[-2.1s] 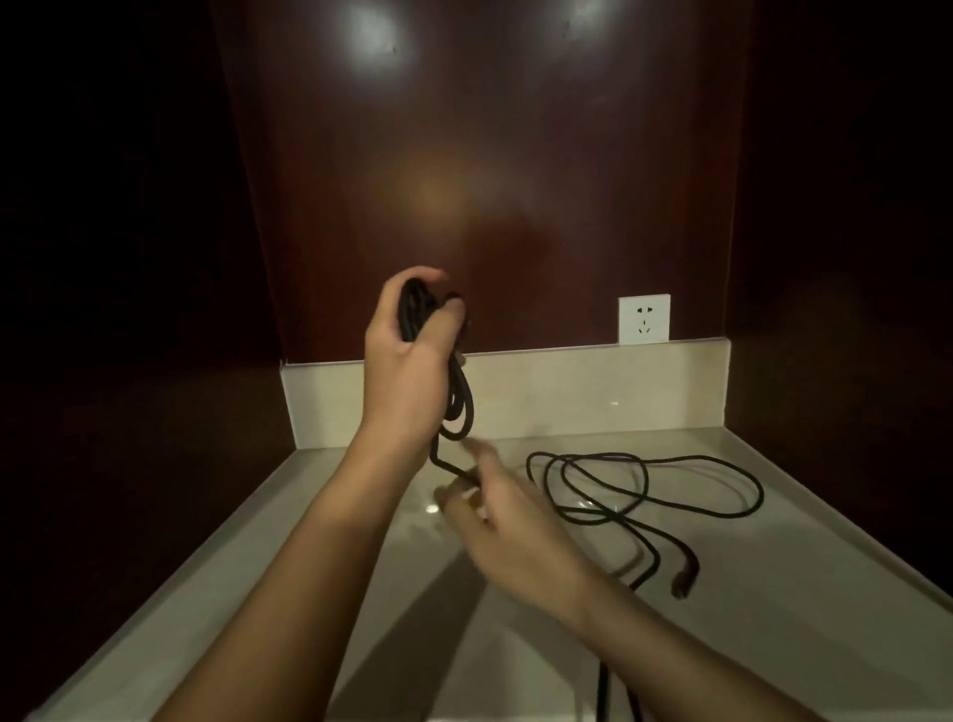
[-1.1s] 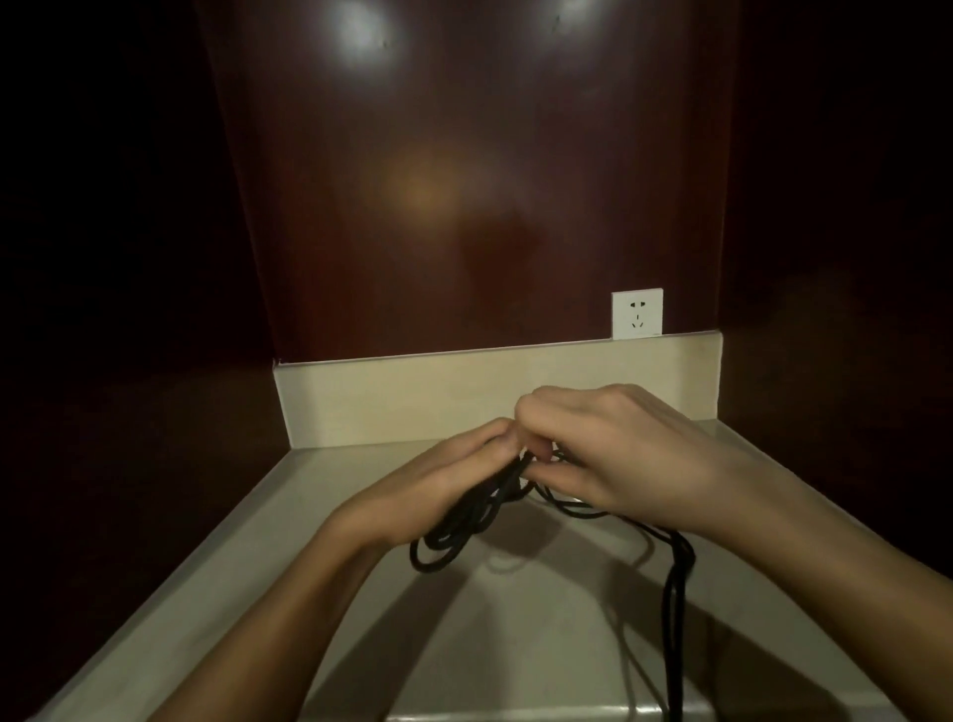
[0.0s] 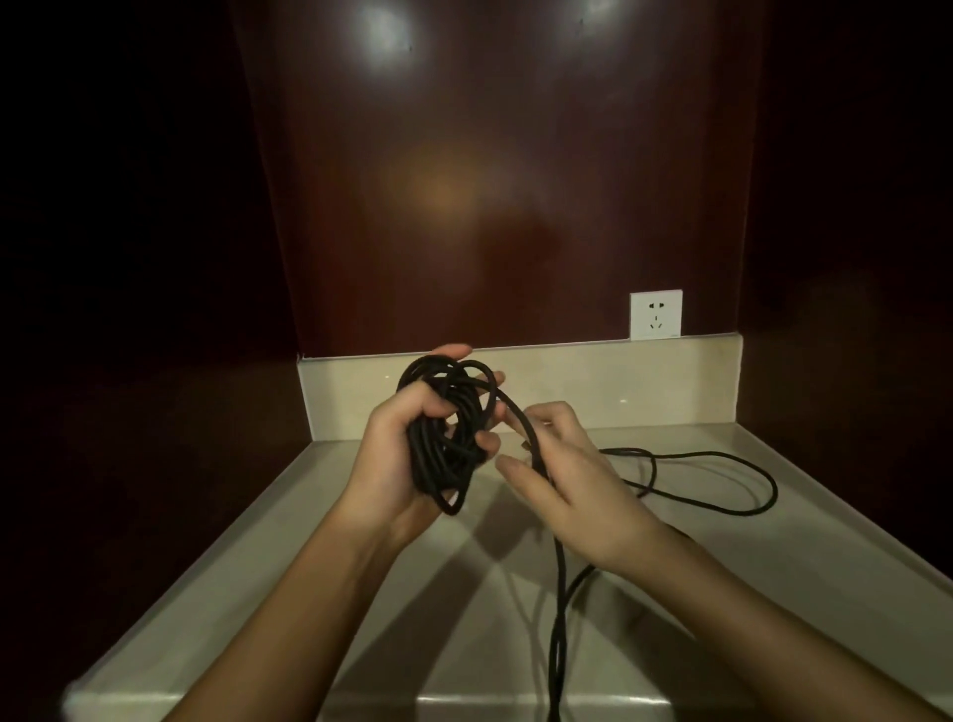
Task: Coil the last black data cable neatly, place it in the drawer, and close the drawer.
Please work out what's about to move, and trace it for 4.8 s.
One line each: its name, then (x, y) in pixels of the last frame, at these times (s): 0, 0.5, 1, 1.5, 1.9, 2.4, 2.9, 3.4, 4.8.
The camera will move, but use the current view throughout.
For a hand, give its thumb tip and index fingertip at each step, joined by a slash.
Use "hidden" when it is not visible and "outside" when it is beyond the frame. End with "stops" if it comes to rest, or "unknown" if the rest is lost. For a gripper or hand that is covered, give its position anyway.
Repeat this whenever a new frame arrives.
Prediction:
black data cable: (450, 432) (416, 423) (439, 423) (457, 407) (454, 413) (438, 396) (444, 411) (420, 360) (522, 537)
left hand: (460, 408)/(484, 354) (421, 402)/(436, 346) (446, 410)/(460, 333) (465, 385)/(449, 325) (457, 380)/(440, 331) (469, 392)/(451, 348) (449, 376)/(456, 358) (465, 366)/(438, 311) (583, 426)/(637, 477)
right hand: (493, 455)/(484, 411) (558, 446)/(527, 430) (579, 421)/(580, 407) (535, 430)/(523, 424) (556, 417)/(534, 393) (515, 484)/(483, 461) (544, 463)/(544, 467) (585, 464)/(567, 449) (534, 505)/(518, 471)

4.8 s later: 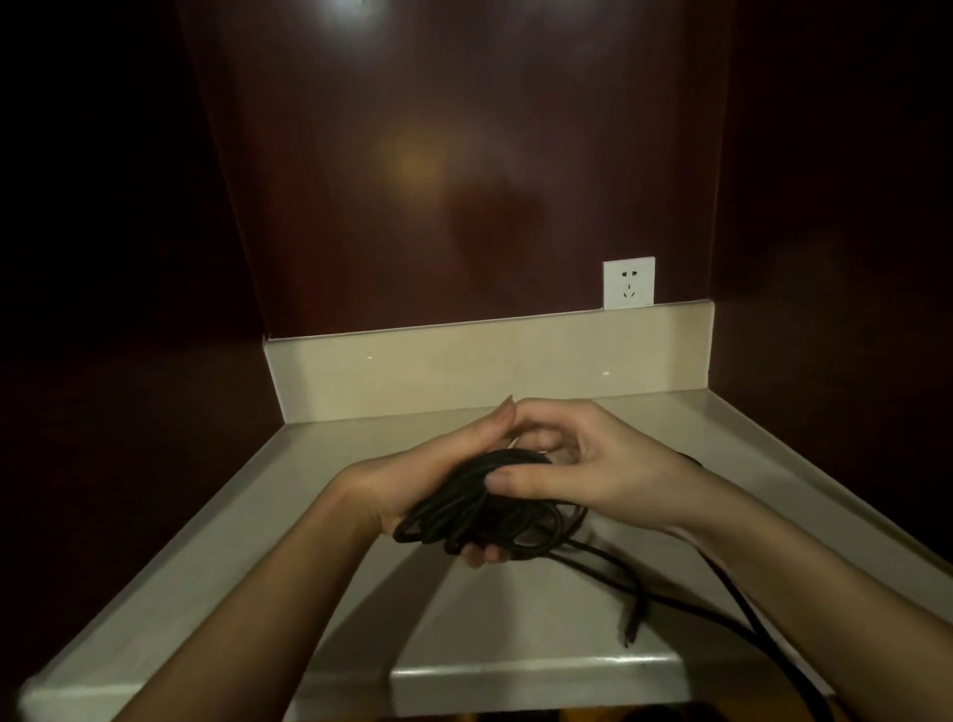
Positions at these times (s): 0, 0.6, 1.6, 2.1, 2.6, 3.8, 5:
black data cable: (479, 511) (532, 501) (506, 379) (452, 315) (507, 336) (540, 506) (502, 343)
left hand: (537, 395)/(597, 445) (537, 472)/(546, 435) (471, 350)/(500, 342) (420, 292)/(408, 276) (478, 301)/(459, 277) (548, 455)/(553, 447) (471, 314)/(475, 293)
right hand: (493, 477)/(477, 444) (517, 434)/(506, 417) (521, 443)/(501, 441) (521, 504)/(534, 523) (507, 419)/(518, 449) (531, 395)/(535, 381) (495, 501)/(498, 449)

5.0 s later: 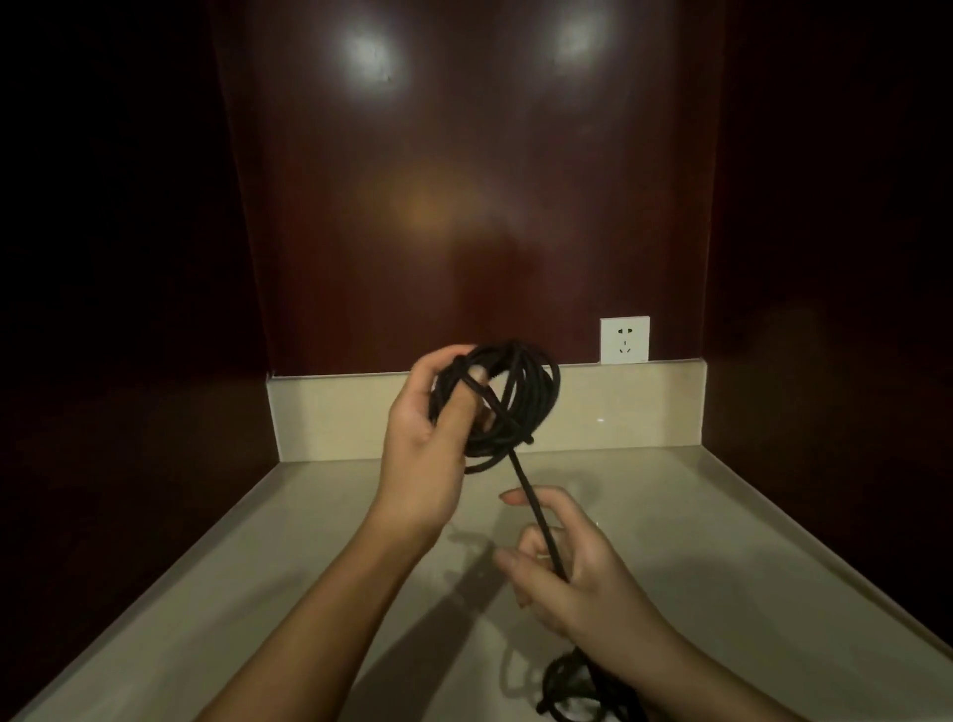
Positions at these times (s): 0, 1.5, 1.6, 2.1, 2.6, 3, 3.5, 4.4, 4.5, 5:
black data cable: (506, 402) (449, 402) (487, 416) (451, 425) (560, 665) (582, 578) (498, 421) (454, 401) (462, 409) (458, 464)
left hand: (478, 373)/(483, 354) (413, 359)/(414, 344) (454, 370)/(455, 354) (434, 400)/(419, 368) (575, 631)/(576, 592) (609, 539)/(605, 464) (502, 396)/(535, 361) (436, 377)/(463, 341) (449, 384)/(475, 345) (462, 437)/(489, 401)
right hand: (493, 557)/(498, 505) (464, 697)/(479, 630) (456, 571)/(468, 507) (477, 581)/(472, 585) (564, 579)/(585, 510) (580, 461)/(586, 438) (483, 479)/(491, 449) (553, 474)/(531, 467) (548, 472)/(525, 472) (542, 454)/(528, 457)

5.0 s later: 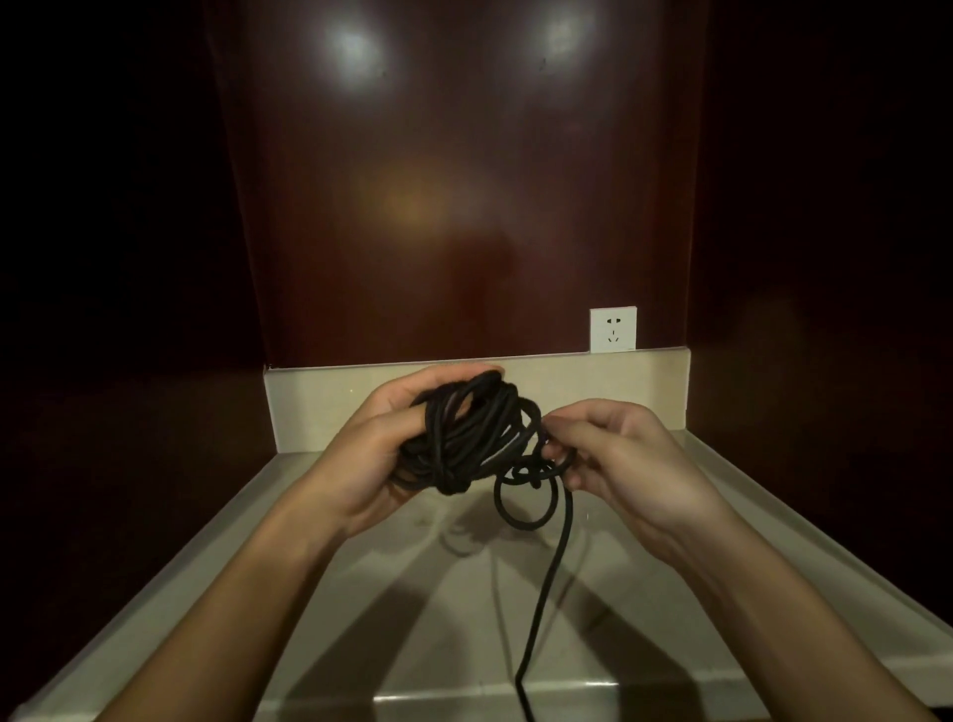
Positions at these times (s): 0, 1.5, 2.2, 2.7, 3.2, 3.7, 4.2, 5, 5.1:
black data cable: (471, 436) (447, 538) (435, 518) (432, 499) (449, 481) (479, 514) (480, 543) (481, 577) (467, 585)
left hand: (477, 409)/(500, 376) (477, 490)/(521, 475) (442, 474)/(472, 454) (437, 451)/(471, 449) (443, 442)/(475, 429) (466, 468)/(486, 458) (473, 501)/(492, 483) (496, 529)/(534, 494) (488, 532)/(539, 491)
right hand: (547, 427)/(533, 431) (510, 491)/(503, 452) (505, 486)/(503, 477) (517, 494)/(510, 491) (505, 523)/(522, 486) (542, 482)/(525, 447) (507, 483)/(483, 421) (523, 497)/(503, 401) (531, 504)/(509, 394)

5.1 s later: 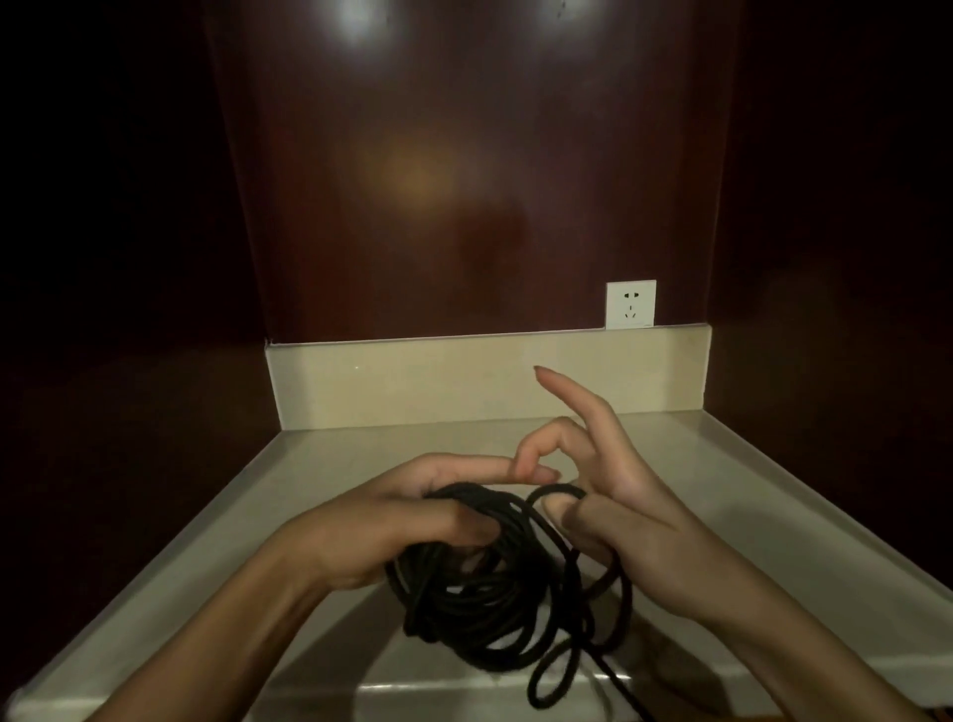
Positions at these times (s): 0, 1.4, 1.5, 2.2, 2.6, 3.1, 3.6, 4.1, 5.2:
black data cable: (484, 581) (488, 478) (495, 473) (500, 461) (491, 486) (574, 407) (526, 410) (456, 349) (482, 382)
left hand: (507, 523)/(563, 478) (472, 427)/(465, 422) (478, 429)/(464, 416) (489, 421)/(488, 426) (450, 403)/(486, 431) (421, 478)/(484, 469) (543, 398)/(541, 368) (438, 328)/(475, 330) (474, 349)/(459, 330)
right hand: (554, 492)/(531, 371) (519, 485)/(527, 493) (523, 480)/(531, 495) (479, 494)/(478, 437) (506, 472)/(500, 450) (590, 401)/(555, 391) (526, 371)/(526, 372) (475, 454)/(475, 418) (478, 461)/(458, 466)

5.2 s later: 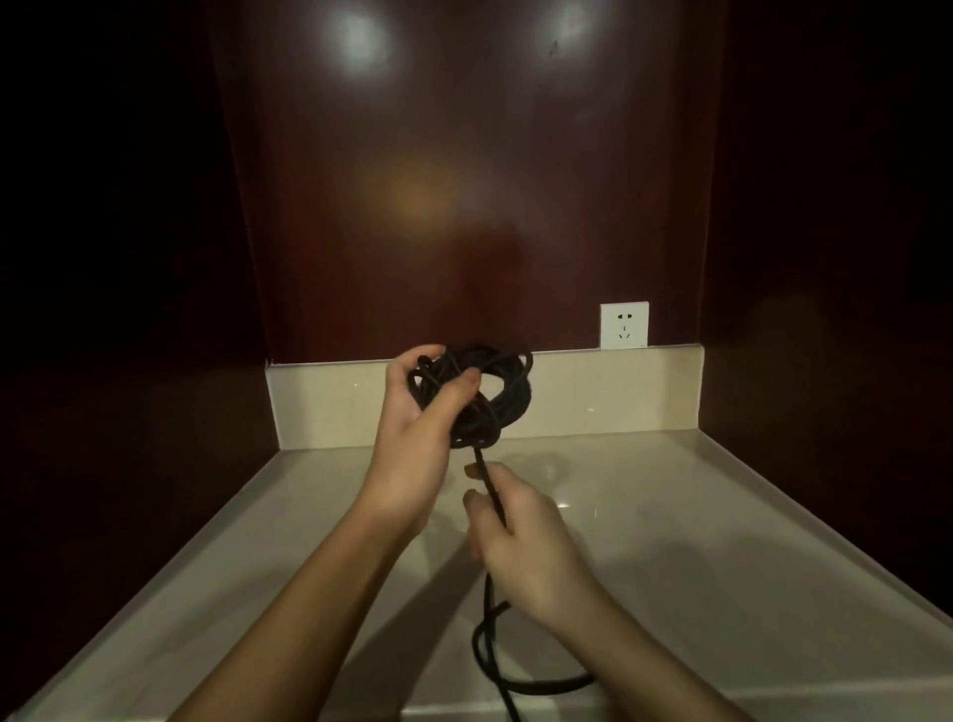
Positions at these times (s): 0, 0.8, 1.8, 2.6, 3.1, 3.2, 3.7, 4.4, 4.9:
black data cable: (476, 405) (477, 492) (480, 471) (493, 468) (466, 444) (472, 455) (482, 471) (465, 436) (456, 434)
left hand: (468, 373)/(454, 354) (467, 464)/(474, 426) (419, 407)/(451, 430) (493, 438)/(496, 429) (461, 421)/(459, 396) (466, 432)/(474, 408) (486, 448)/(485, 383) (458, 414)/(451, 379) (439, 407)/(440, 379)
right hand: (472, 483)/(453, 487) (475, 550)/(473, 444) (514, 457)/(494, 460) (530, 456)/(506, 453) (517, 442)/(515, 422) (521, 437)/(502, 424) (538, 438)/(499, 411) (495, 500)/(492, 427) (487, 521)/(476, 530)

